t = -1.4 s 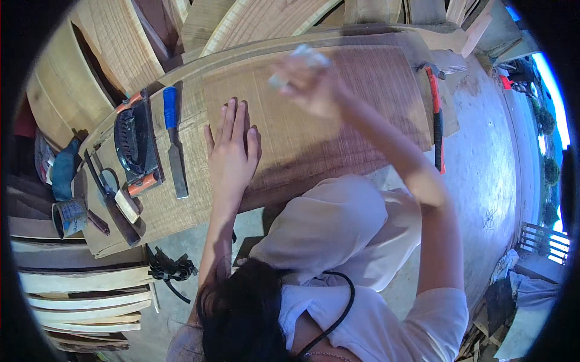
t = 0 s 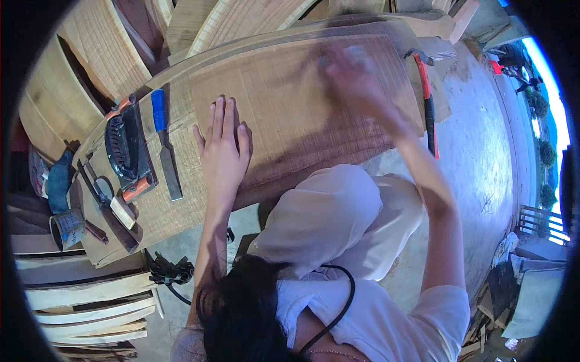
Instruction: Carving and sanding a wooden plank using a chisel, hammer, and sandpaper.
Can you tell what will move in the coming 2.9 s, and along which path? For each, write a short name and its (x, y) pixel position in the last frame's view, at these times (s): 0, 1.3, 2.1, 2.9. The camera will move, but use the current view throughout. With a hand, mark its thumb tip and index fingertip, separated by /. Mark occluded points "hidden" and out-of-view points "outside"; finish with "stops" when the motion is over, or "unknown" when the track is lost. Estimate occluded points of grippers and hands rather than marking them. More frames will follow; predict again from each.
small gray sandpaper piece: (348, 62) (408, 101) (398, 79) (397, 76)
wide brown wooden plank: (304, 110) (304, 110) (311, 108) (317, 99)
left hand: (244, 126)/(234, 100) (242, 121)/(228, 96) (210, 111)/(193, 109) (198, 96)/(184, 106)
right hand: (339, 83)/(333, 65) (399, 100)/(402, 83) (388, 73)/(410, 82) (390, 69)/(411, 77)

